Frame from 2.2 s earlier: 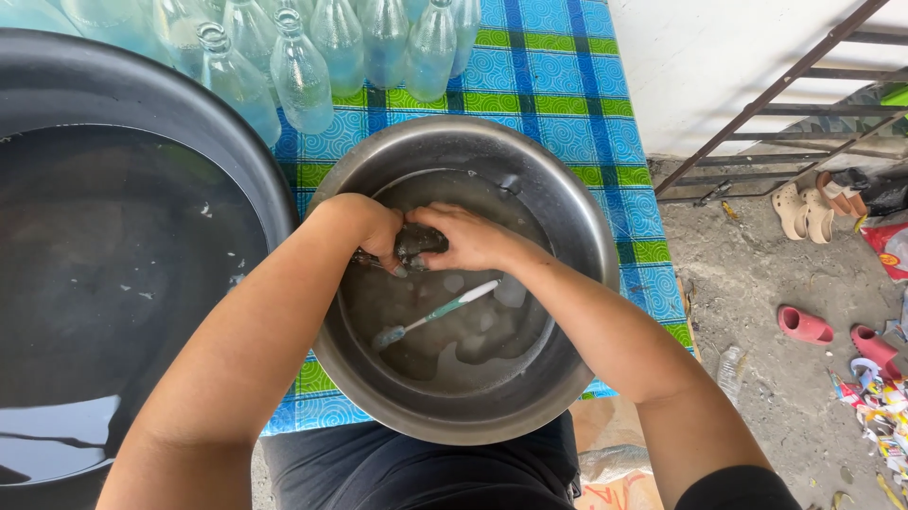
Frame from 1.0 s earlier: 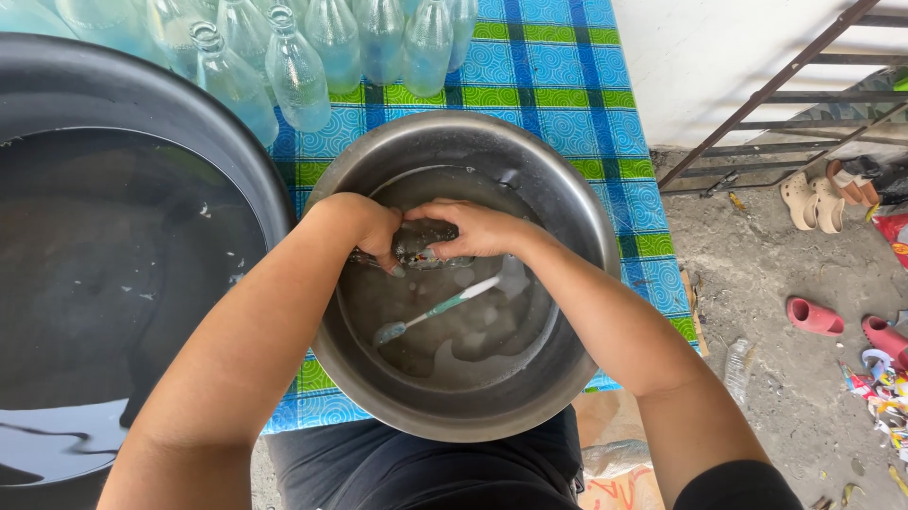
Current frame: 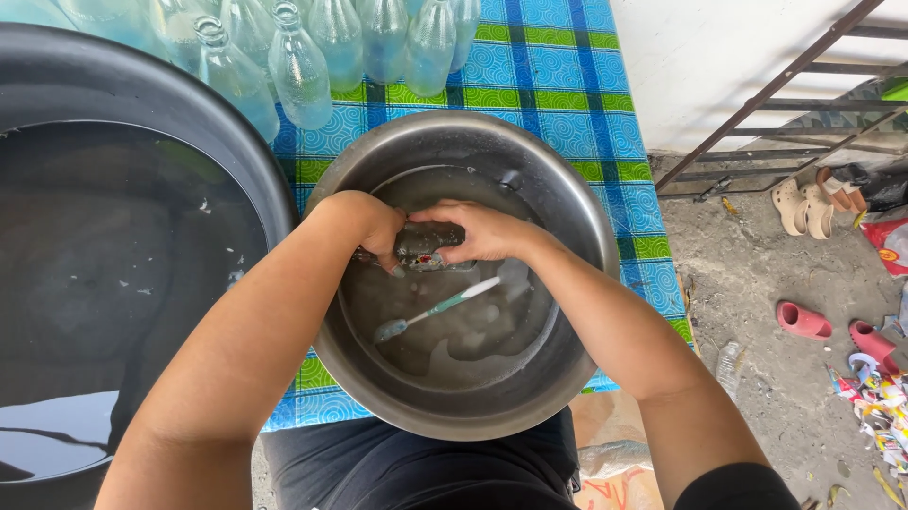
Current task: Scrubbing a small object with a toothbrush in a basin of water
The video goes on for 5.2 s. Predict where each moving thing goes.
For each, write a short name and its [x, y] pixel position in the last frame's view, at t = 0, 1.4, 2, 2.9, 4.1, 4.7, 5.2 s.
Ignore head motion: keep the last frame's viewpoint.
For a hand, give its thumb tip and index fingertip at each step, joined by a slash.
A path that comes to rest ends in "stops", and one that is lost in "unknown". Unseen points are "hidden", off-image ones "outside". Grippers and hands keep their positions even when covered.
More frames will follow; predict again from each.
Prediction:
left hand: [398, 296]/[399, 218] [401, 276]/[405, 228] [396, 294]/[395, 238] [397, 308]/[388, 248] [399, 295]/[388, 243] [411, 279]/[396, 219] [395, 271]/[392, 208]
right hand: [441, 257]/[411, 219] [447, 256]/[416, 223] [432, 258]/[410, 219] [430, 258]/[409, 224] [460, 189]/[451, 176] [406, 251]/[408, 203] [413, 234]/[410, 206]

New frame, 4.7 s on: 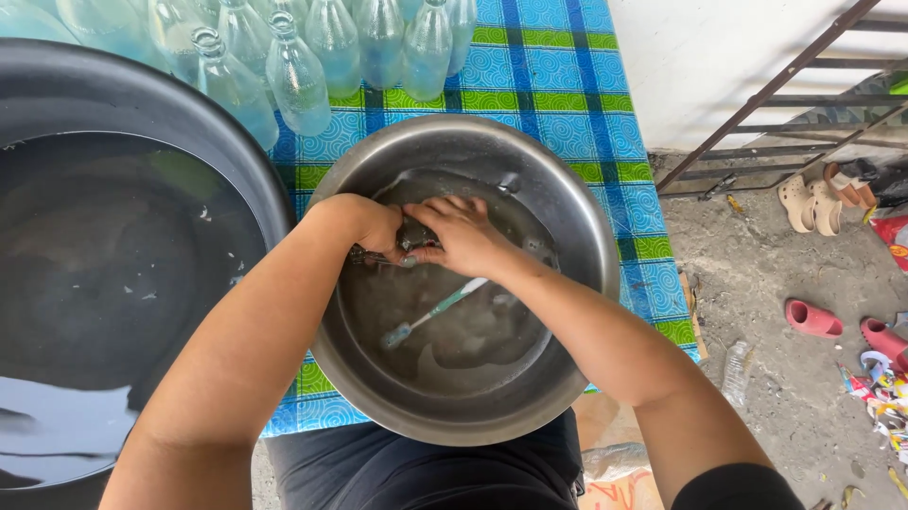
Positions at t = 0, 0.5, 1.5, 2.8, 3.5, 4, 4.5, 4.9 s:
left hand: [410, 285]/[395, 225] [395, 277]/[391, 214] [396, 294]/[396, 218] [393, 301]/[392, 230] [394, 304]/[392, 230] [393, 293]/[391, 224] [401, 284]/[389, 204] [397, 283]/[390, 206]
right hand: [405, 257]/[407, 209] [412, 240]/[409, 212] [459, 249]/[430, 217] [457, 250]/[428, 220] [458, 251]/[424, 220] [450, 205]/[453, 204] [459, 230]/[437, 203] [454, 241]/[435, 208]

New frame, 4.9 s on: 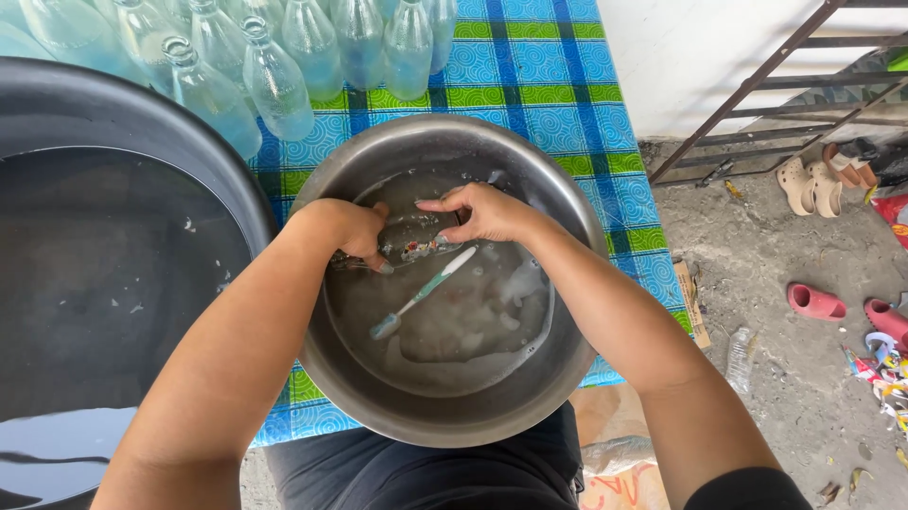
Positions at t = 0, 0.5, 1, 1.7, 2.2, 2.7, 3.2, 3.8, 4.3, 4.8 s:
left hand: [387, 284]/[378, 206] [386, 287]/[380, 210] [384, 290]/[381, 213] [380, 292]/[380, 218] [384, 294]/[382, 220] [400, 267]/[382, 203] [407, 260]/[381, 207] [404, 263]/[382, 211] [401, 271]/[385, 207] [400, 272]/[383, 213]
right hand: [443, 239]/[423, 207] [450, 245]/[430, 215] [445, 242]/[421, 215] [446, 252]/[420, 222] [452, 259]/[424, 222] [444, 184]/[445, 186] [432, 219]/[409, 204] [434, 235]/[407, 210] [424, 239]/[405, 211] [423, 237]/[406, 209]

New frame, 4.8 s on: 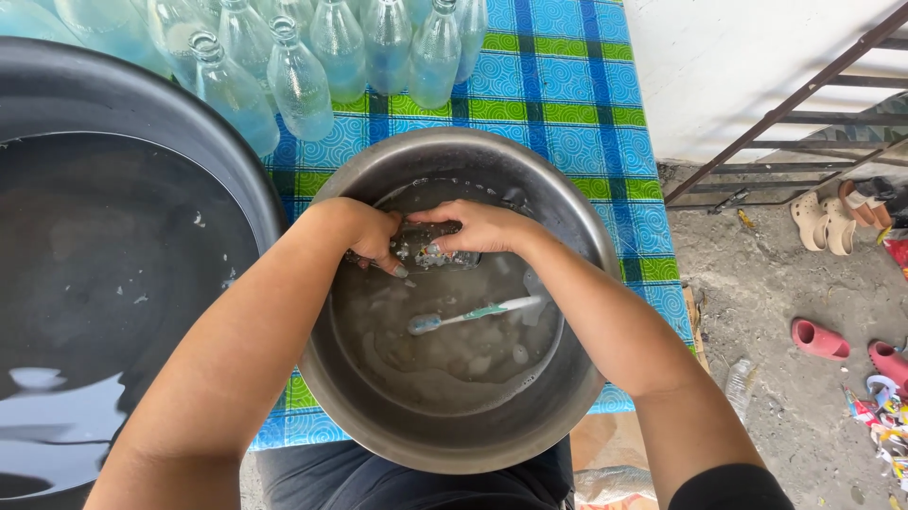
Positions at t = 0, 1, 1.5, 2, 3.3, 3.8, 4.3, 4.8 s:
left hand: [403, 285]/[391, 222] [406, 295]/[396, 223] [410, 301]/[398, 229] [406, 297]/[398, 224] [402, 298]/[401, 225] [402, 295]/[401, 225] [404, 300]/[398, 231] [400, 306]/[398, 230]
right hand: [430, 252]/[415, 221] [433, 253]/[416, 223] [435, 251]/[415, 224] [431, 253]/[414, 227] [434, 253]/[417, 224] [433, 259]/[417, 225] [434, 256]/[416, 224] [467, 203]/[465, 204]

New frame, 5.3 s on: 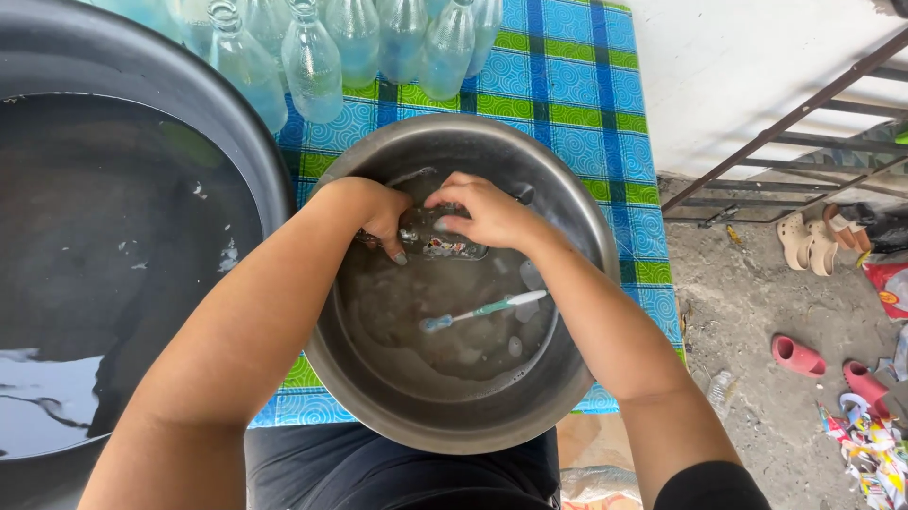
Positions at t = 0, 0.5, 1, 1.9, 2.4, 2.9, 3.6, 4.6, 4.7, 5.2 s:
clear glass bottle with label remnants: [433, 234] [435, 233] [427, 221] [433, 227] [436, 242] [443, 236] [437, 226] [439, 217] stops
green and white toothbrush: [485, 309] [485, 309] [485, 309] [465, 281] [488, 219] [466, 228] [452, 226] [471, 217] [485, 204] [475, 215]
left hand: [402, 286]/[403, 217] [427, 289]/[399, 230] [428, 198]/[404, 205] [412, 214]/[409, 197] [430, 260]/[412, 218] [430, 255]/[401, 205] [432, 236]/[408, 208] [430, 240]/[400, 214] stops
right hand: [443, 223]/[428, 208] [433, 204]/[434, 206] [455, 276]/[449, 273] [461, 293]/[462, 291] [484, 225]/[471, 202] [474, 241]/[450, 206] [466, 239]/[437, 211] [483, 244]/[456, 210] [495, 226]/[481, 191] [488, 241]/[467, 208]

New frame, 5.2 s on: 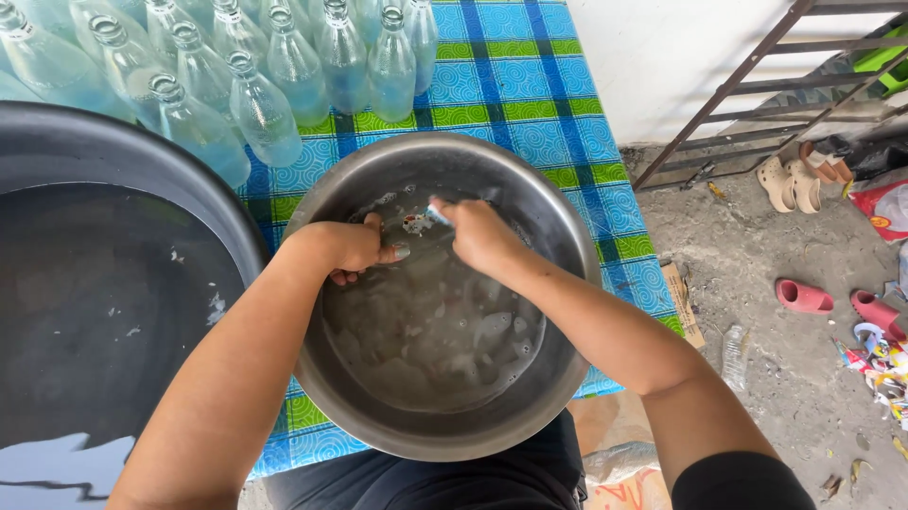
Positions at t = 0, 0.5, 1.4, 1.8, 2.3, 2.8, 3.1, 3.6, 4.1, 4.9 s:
clear glass bottle with label remnants: [413, 229] [413, 237] [409, 235] [409, 231] [414, 228] [418, 231] [416, 234] [411, 242] [415, 253] [417, 260]
green and white toothbrush: [445, 221] [428, 234] [430, 231] [493, 234] [439, 283] stops
left hand: [408, 253]/[372, 230] [409, 256]/[373, 229] [407, 257]/[377, 219] [398, 253]/[373, 210] [398, 255]/[376, 213] [398, 263]/[377, 221] [396, 262]/[379, 220] [392, 270]/[374, 223] [390, 280]/[378, 231] [394, 295]/[377, 236]
right hand: [463, 243]/[437, 215] [446, 257]/[419, 236] [452, 246]/[424, 224] [466, 242]/[439, 233] [455, 207]/[447, 190] [452, 220]/[436, 199] [448, 221]/[437, 199] [436, 232]/[427, 209] [443, 244]/[422, 224] [448, 251]/[429, 230]

